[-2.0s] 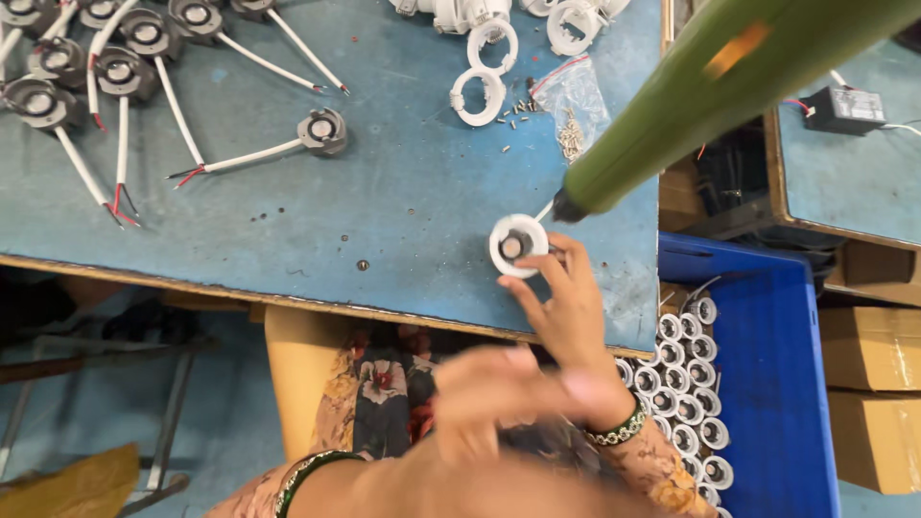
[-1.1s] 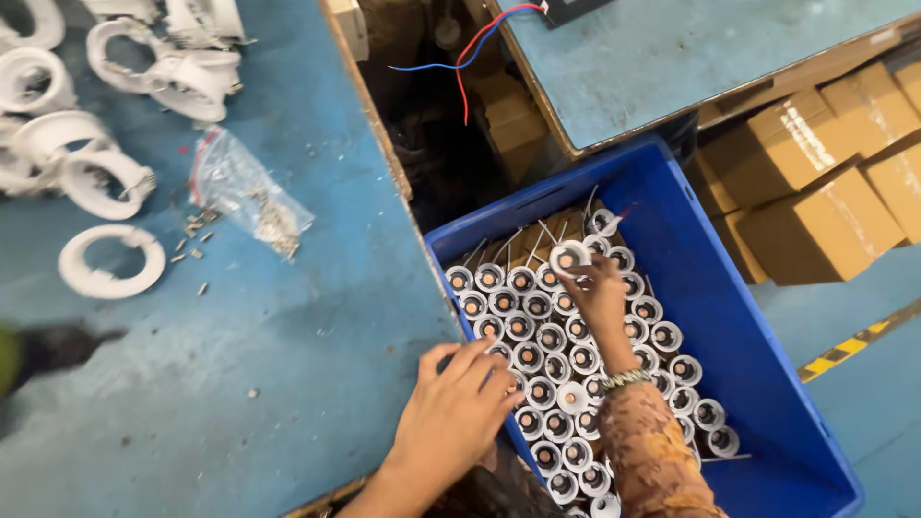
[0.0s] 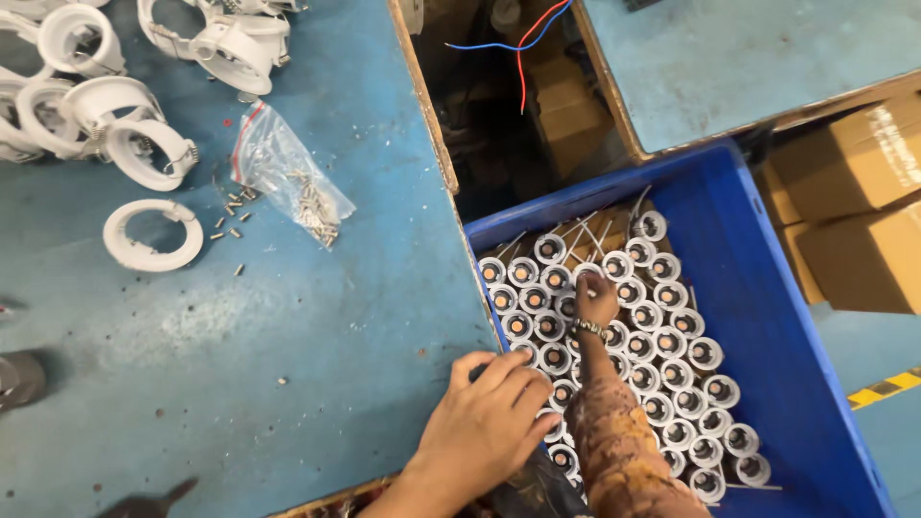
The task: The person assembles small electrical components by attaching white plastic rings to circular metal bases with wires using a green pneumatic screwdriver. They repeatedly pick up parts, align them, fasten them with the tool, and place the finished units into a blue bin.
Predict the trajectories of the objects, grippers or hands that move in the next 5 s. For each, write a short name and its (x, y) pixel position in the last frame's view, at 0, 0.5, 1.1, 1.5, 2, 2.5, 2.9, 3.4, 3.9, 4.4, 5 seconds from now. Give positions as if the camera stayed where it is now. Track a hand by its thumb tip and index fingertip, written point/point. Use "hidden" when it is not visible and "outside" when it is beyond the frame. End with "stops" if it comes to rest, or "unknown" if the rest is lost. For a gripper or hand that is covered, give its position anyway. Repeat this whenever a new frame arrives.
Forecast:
grey round base with wire: (14, 380) (14, 380) (14, 380) (14, 380) (263, 360) (323, 354) stops
white plastic ring: (153, 235) (153, 235) (153, 235) (153, 235) (153, 235) (181, 227) (152, 262) (121, 325) (92, 347) (81, 355) (131, 332)
left hand: (556, 422)/(546, 395) outside/(501, 513) outside/(302, 513) outside (252, 416)/(224, 370) (195, 263)/(158, 173) (179, 307)/(131, 215) (173, 378)/(46, 293) (127, 389)/(52, 335) (91, 418)/(11, 371) (153, 368)/(149, 311)
right hand: (578, 273)/(585, 276) (590, 295)/(593, 296) (658, 238)/(656, 233) (579, 257)/(567, 260) (518, 302)/(504, 295) (448, 335)/(438, 327) (443, 334)/(435, 327) (485, 359)/(483, 341) (443, 393)/(433, 381) (359, 243)/(352, 205) (397, 352)/(394, 335)

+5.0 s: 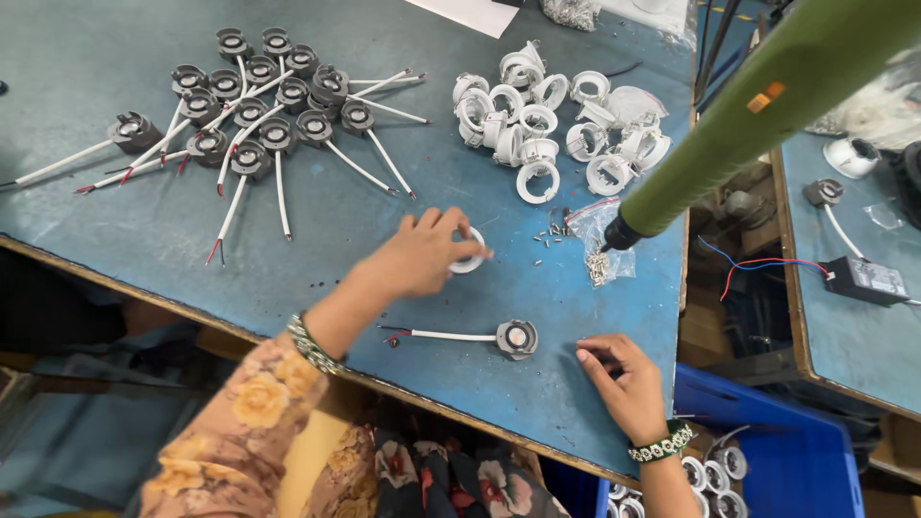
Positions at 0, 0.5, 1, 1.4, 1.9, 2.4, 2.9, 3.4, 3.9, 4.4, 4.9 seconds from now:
grey round base with wire: (517, 338) (517, 338) (517, 338) (517, 338) (517, 338) (514, 344) (517, 345) (517, 348) (517, 348) (519, 354) (515, 368)
white plastic ring: (465, 250) (473, 228) (488, 258) (518, 333) (521, 332) (522, 335) (520, 336) (521, 340) (524, 339) (523, 343) (521, 355)
left hand: (453, 276)/(481, 246) (447, 258)/(471, 193) (490, 291)/(501, 228) (517, 365)/(529, 295) (518, 366)/(532, 297) (509, 367)/(531, 304) (519, 369)/(524, 309) (521, 369)/(534, 307) (519, 372)/(537, 308) (520, 375)/(534, 309) (519, 386)/(530, 322)
right hand: (583, 355)/(583, 345) (584, 357)/(583, 347) (579, 359)/(579, 348) (579, 358)/(578, 347) (578, 358)/(578, 346) (565, 357)/(564, 336) (511, 377)/(536, 317) (527, 371)/(548, 323) (526, 373)/(561, 295) (527, 363)/(545, 303) (529, 376)/(543, 323)

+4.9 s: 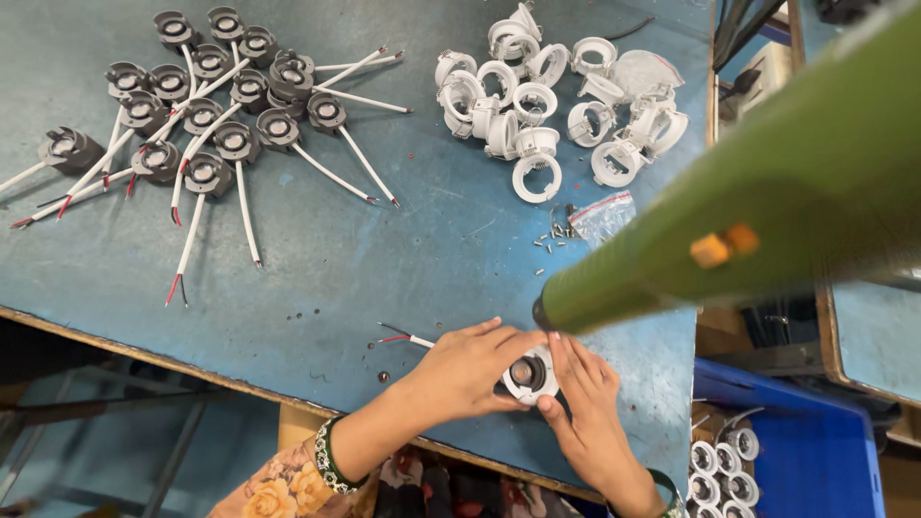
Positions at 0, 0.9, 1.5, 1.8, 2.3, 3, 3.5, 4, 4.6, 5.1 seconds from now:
grey round base with wire: (524, 374) (511, 392) (512, 413) (511, 408) (509, 407) (503, 393) (501, 395) (499, 392) (495, 395) (494, 397)
white plastic ring: (530, 373) (523, 378) (518, 389) (516, 385) (513, 386) (505, 368) (504, 371) (505, 367) (499, 371) (495, 372)
small metal screw: hidden hidden hidden hidden hidden hidden (548, 267) (521, 373) (516, 370) hidden
left hand: (529, 407)/(539, 337) (520, 440)/(514, 339) (499, 423)/(502, 368) (494, 420)/(499, 366) (497, 422)/(500, 366) (506, 413)/(509, 352) (504, 414)/(509, 353) (505, 411)/(510, 353) (511, 425)/(504, 358) (511, 415)/(505, 359)
right hand: (539, 397)/(554, 337) (516, 427)/(533, 352) (509, 429)/(533, 364) (509, 424)/(528, 369) (500, 426)/(526, 367) (545, 273)/(544, 265) (553, 273)/(552, 266) (531, 384)/(526, 378) (522, 371)/(533, 344) (838, 318)/(829, 185)

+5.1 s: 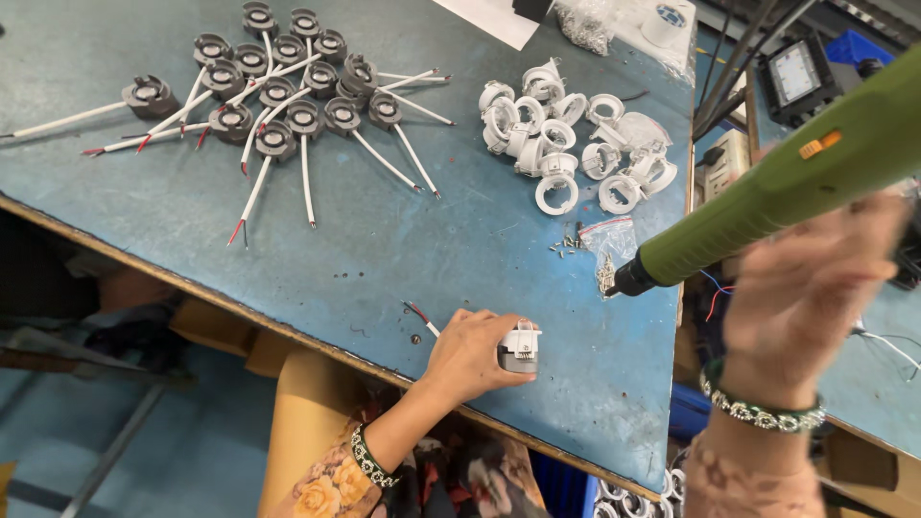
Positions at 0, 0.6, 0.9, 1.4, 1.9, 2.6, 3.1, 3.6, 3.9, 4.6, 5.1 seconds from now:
grey round base with wire: (518, 361) (520, 360) (521, 359) (523, 357) (524, 356) (530, 364) (521, 354) (579, 387) (569, 380) (530, 365) (524, 364)
white plastic ring: (521, 341) (525, 338) (526, 338) (528, 337) (531, 335) (538, 344) (526, 335) (591, 359) (579, 356) (532, 344) (527, 345)
green pneumatic screwdriver: (813, 165) (742, 363) (727, 348) (727, 344) (700, 321) (677, 348) (719, 303) (820, 267) stops
left hand: (531, 378)/(531, 330) (531, 375)/(527, 329) (534, 373)/(530, 329) (535, 371)/(531, 324) (536, 366)/(532, 321) (532, 373)/(537, 331) (531, 371)/(533, 314) (586, 400)/(581, 335) (564, 402)/(564, 332) (525, 377)/(535, 323) (530, 383)/(533, 332)
right hand: (826, 259)/(816, 194) (848, 453)/(734, 332) (824, 432)/(715, 325) (845, 419)/(730, 323) (781, 364)/(717, 306) (725, 333)/(692, 342) (764, 361)/(675, 285) (597, 422)/(599, 369) (571, 407)/(593, 361) (527, 384)/(548, 325) (580, 266)/(580, 253)

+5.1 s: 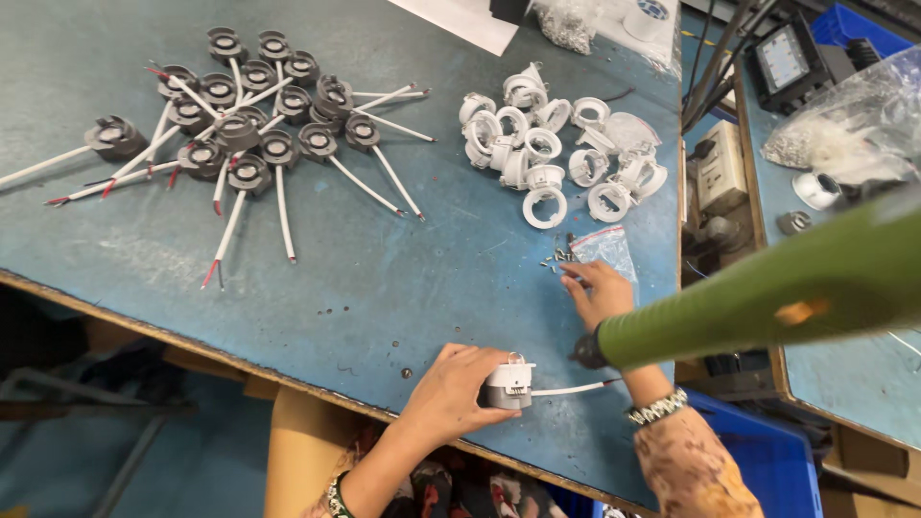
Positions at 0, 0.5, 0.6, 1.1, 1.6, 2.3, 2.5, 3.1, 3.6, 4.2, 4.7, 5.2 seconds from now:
grey round base with wire: (507, 396) (509, 395) (505, 395) (504, 397) (501, 402) (496, 403) (496, 403) (504, 404) (503, 407) (512, 395) (522, 412) (554, 398)
white plastic ring: (509, 376) (510, 375) (508, 374) (509, 375) (506, 380) (509, 385) (509, 384) (514, 387) (516, 392) (523, 377) (523, 389) (550, 394)
green pneumatic screwdriver: (799, 295) (799, 295) (799, 295) (799, 295) (741, 198) (741, 406) (733, 400) (640, 404) (651, 386) (663, 366) (622, 157) (622, 157)
small metal screw: (563, 269) (560, 318) (549, 353) hidden hidden hidden hidden hidden hidden hidden hidden hidden
left hand: (515, 416)/(514, 361) (515, 414)/(513, 359) (514, 415)/(513, 360) (514, 417)/(509, 363) (515, 426)/(511, 368) (514, 423)/(519, 368) (514, 421)/(520, 366) (521, 420)/(520, 376) (515, 412)/(519, 372) (531, 416)/(526, 362) (497, 379)/(488, 331) (465, 355)/(459, 325)
right hand: (564, 281)/(562, 266) (559, 320)/(563, 313) (555, 357)/(554, 347) (553, 377)/(565, 345) (701, 210)/(765, 140) (816, 468)/(681, 389) (817, 469)/(678, 390) (667, 394)/(636, 386) unknown

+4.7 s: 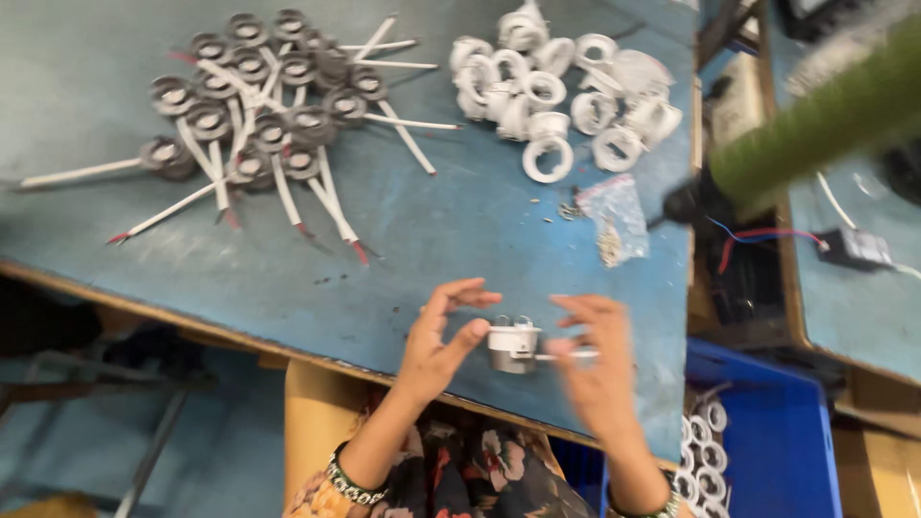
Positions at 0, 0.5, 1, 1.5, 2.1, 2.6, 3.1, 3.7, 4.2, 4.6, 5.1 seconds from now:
grey round base with wire: (512, 360) (545, 346) (559, 357) (766, 394) (658, 394) (644, 399) (662, 389) hidden hidden hidden hidden
white plastic ring: (514, 338) (542, 344) (554, 353) (766, 392) (657, 392) (644, 396) (662, 388) hidden hidden hidden hidden
grey round base with wire: (309, 122) (309, 122) (309, 122) (309, 122) (309, 122) (309, 122) (309, 122) (309, 122) (303, 115) (406, 208) (491, 293)
left hand: (487, 329)/(479, 283) (456, 308)/(451, 279) (459, 310)/(455, 283) (540, 408)/(541, 387) (572, 473)/(579, 463) (580, 479)/(586, 466) (629, 482)/(634, 458) (405, 301)/(400, 282) (319, 135)/(280, 81) (434, 235)/(407, 192) (535, 215)/(540, 197)
right hand: (555, 340)/(565, 297) (556, 380)/(559, 374) (529, 390)/(559, 317) (732, 407)/(777, 374) (641, 404)/(663, 384) (635, 405)/(650, 390) (623, 446)/(638, 444) (709, 345)/(709, 340) (606, 351)/(597, 338) (604, 349)/(596, 337) (603, 343)/(595, 333)

